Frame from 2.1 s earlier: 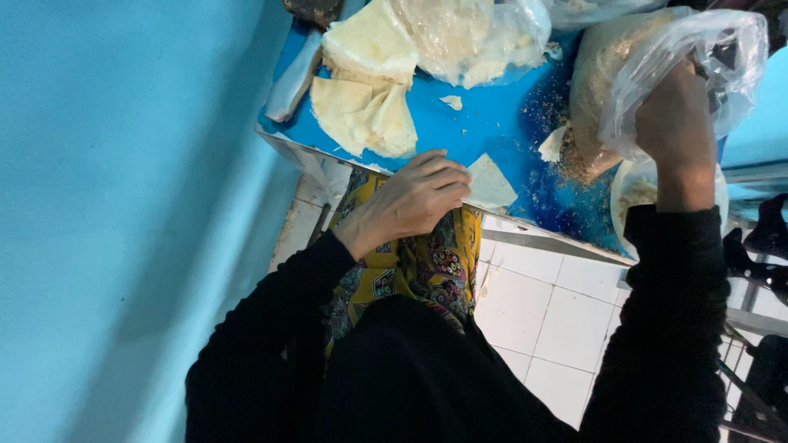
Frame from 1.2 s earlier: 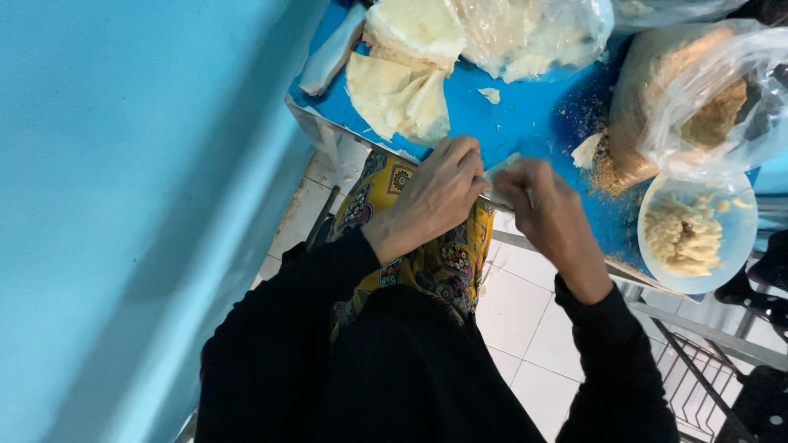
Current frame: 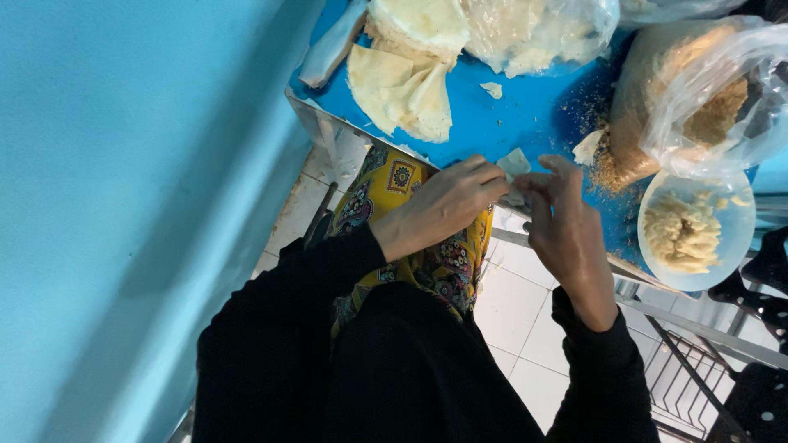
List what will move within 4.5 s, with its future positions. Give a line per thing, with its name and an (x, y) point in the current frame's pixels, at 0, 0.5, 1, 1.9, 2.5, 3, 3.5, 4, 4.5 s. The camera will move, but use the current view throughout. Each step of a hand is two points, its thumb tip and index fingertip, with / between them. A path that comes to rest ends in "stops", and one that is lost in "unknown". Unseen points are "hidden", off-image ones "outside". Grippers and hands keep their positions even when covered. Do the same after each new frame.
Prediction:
thin triangular pastry wrapper: (513, 170) (512, 159) (513, 173) (508, 175) (501, 159) hidden hidden hidden hidden
thin triangular pastry wrapper: hidden hidden hidden (421, 107) (432, 116) (467, 112) (531, 146) (522, 175) (528, 149)
left hand: (491, 200)/(501, 190) (498, 176)/(505, 166) (491, 176)/(497, 171) (484, 199)/(487, 181) (437, 111)/(423, 81) (459, 112)/(449, 107) (500, 132)/(497, 130) (506, 207)/(506, 186) (521, 132)/(517, 136)
right hand: (532, 191)/(547, 161) (517, 178)/(527, 134) (519, 181)/(537, 141) (517, 196)/(528, 176) (511, 174)/(537, 121) (630, 101)/(714, 42) (539, 159)/(607, 98) (640, 271)/(687, 236) (630, 280)/(646, 254)

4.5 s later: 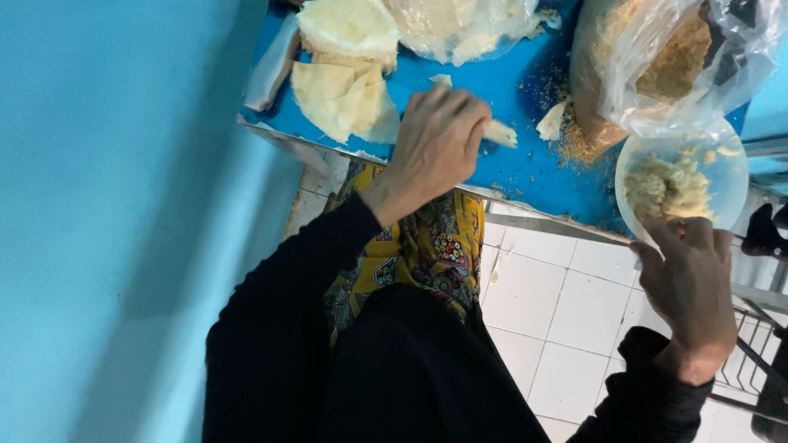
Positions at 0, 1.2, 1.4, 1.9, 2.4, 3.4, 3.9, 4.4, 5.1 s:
thin triangular pastry wrapper: (497, 133) (506, 158) (490, 136) (506, 145) (498, 142) (490, 140) (481, 150) (465, 132) (478, 159)
left hand: (487, 118)/(483, 122) (511, 144)/(504, 144) (511, 109)/(507, 107) (488, 173)/(491, 157) (493, 144)/(492, 127) (499, 134)/(481, 136) (458, 166)/(467, 160) (465, 140)/(469, 129) (453, 188)/(463, 179)
right hand: (632, 249)/(644, 221) (537, 190)/(594, 128) (500, 143)/(544, 84) (545, 183)/(583, 139) (519, 150)/(549, 110) (501, 154)/(535, 93) (535, 162)/(530, 126) (522, 163)/(534, 117) (533, 154)/(501, 136)

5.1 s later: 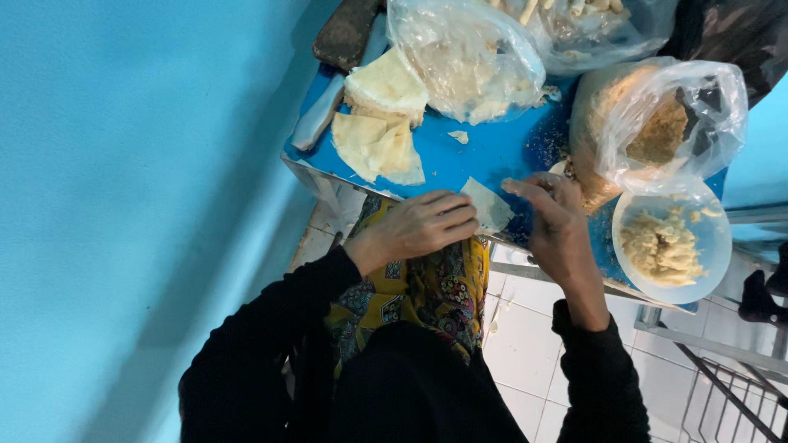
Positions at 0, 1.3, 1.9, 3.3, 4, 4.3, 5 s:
left hand: (462, 230)/(472, 223) (446, 223)/(455, 216) (448, 225)/(455, 222) (462, 233)/(473, 221) (466, 229)/(475, 219) (471, 214)/(470, 213) (474, 207)/(472, 207)
right hand: (536, 204)/(508, 186) (628, 141)/(633, 126) (644, 141)/(669, 115) (508, 212)/(507, 176) (491, 212)/(494, 180) (481, 231)/(480, 187) (485, 216)/(489, 179)

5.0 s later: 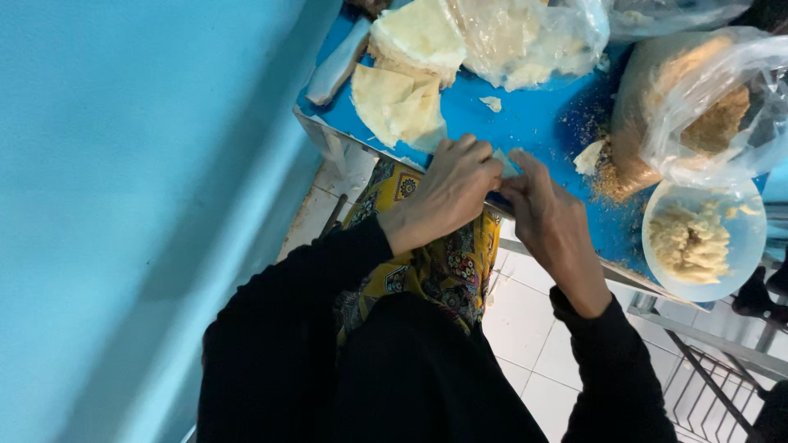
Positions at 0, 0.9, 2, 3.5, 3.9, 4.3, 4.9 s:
left hand: (493, 182)/(491, 181) (487, 175)/(496, 153) (432, 137)/(436, 97) (479, 212)/(486, 194) (484, 213)/(490, 196) (489, 209)/(494, 195) (485, 205)/(494, 196)
right hand: (506, 193)/(516, 153) (510, 175)/(519, 134) (510, 170)/(518, 126) (651, 298)/(660, 272) (657, 295)/(673, 284) (655, 292)/(674, 276) (536, 181)/(514, 148)

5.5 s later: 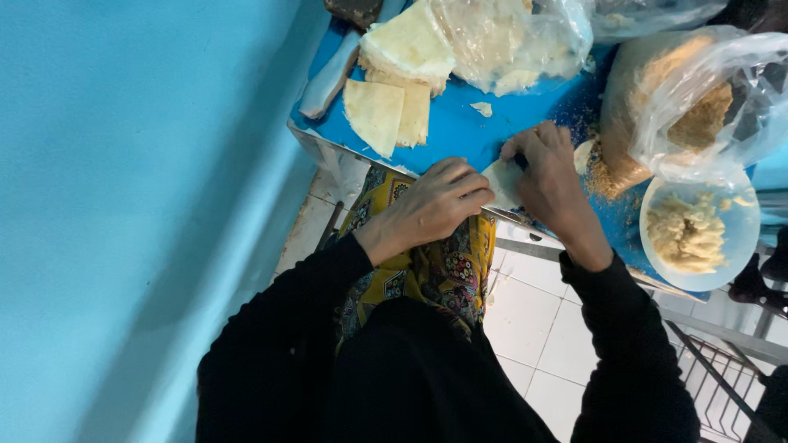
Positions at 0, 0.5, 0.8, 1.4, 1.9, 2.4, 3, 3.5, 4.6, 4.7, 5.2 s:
left hand: (480, 204)/(490, 196) (474, 203)/(488, 198) (472, 203)/(484, 198) (475, 199)/(472, 181) (473, 193)/(463, 182) (490, 194)/(479, 189) (479, 205)/(496, 191) (481, 205)/(500, 191) (500, 174)/(492, 174) (498, 176)/(493, 170) (488, 189)/(492, 178)
right hand: (521, 163)/(506, 155) (582, 183)/(560, 170) (702, 126)/(703, 108) (669, 116)/(673, 100) (501, 189)/(510, 172) (537, 192)/(545, 175) (538, 193)/(546, 167) (533, 199)/(540, 163) (513, 185)/(521, 133) (518, 185)/(525, 141) (522, 190)/(533, 147)

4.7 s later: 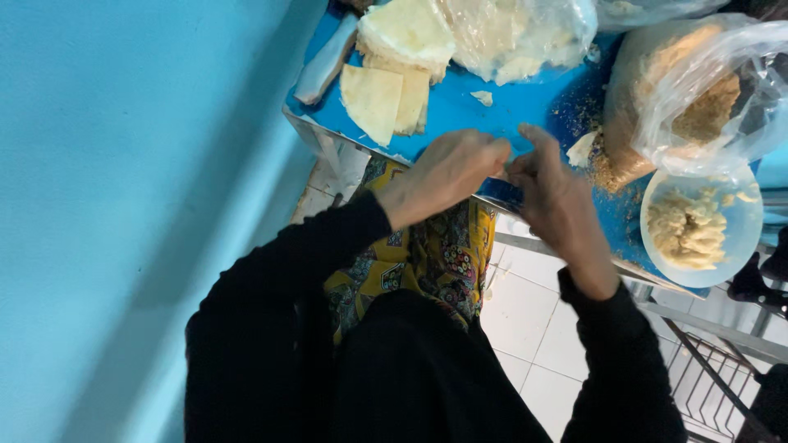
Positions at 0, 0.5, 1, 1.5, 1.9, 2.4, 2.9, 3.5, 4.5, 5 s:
thin triangular pastry wrapper: (507, 165) (509, 173) (508, 153) (610, 96) (521, 167) (525, 174) hidden hidden hidden hidden
small stack of pastry wrappers: (371, 101) (371, 101) (371, 101) (379, 109) (415, 117) (449, 139) (479, 152) (491, 166) (409, 110) (409, 110)
left hand: (498, 168)/(493, 163) (487, 181)/(491, 170) (507, 178)/(497, 137) (371, 92)/(381, 72) (402, 110)/(398, 101) (447, 135)/(436, 125) (483, 147)/(490, 137) (508, 184)/(501, 131) (471, 206)/(479, 189) (473, 201)/(486, 190)
right hand: (518, 177)/(526, 133) (521, 183)/(534, 139) (514, 179)/(527, 125) (612, 109)/(641, 68) (541, 151)/(513, 125) (527, 186)/(520, 136) (516, 160)/(562, 82) (513, 181)/(546, 124) (641, 278)/(669, 232) (647, 282)/(665, 254)

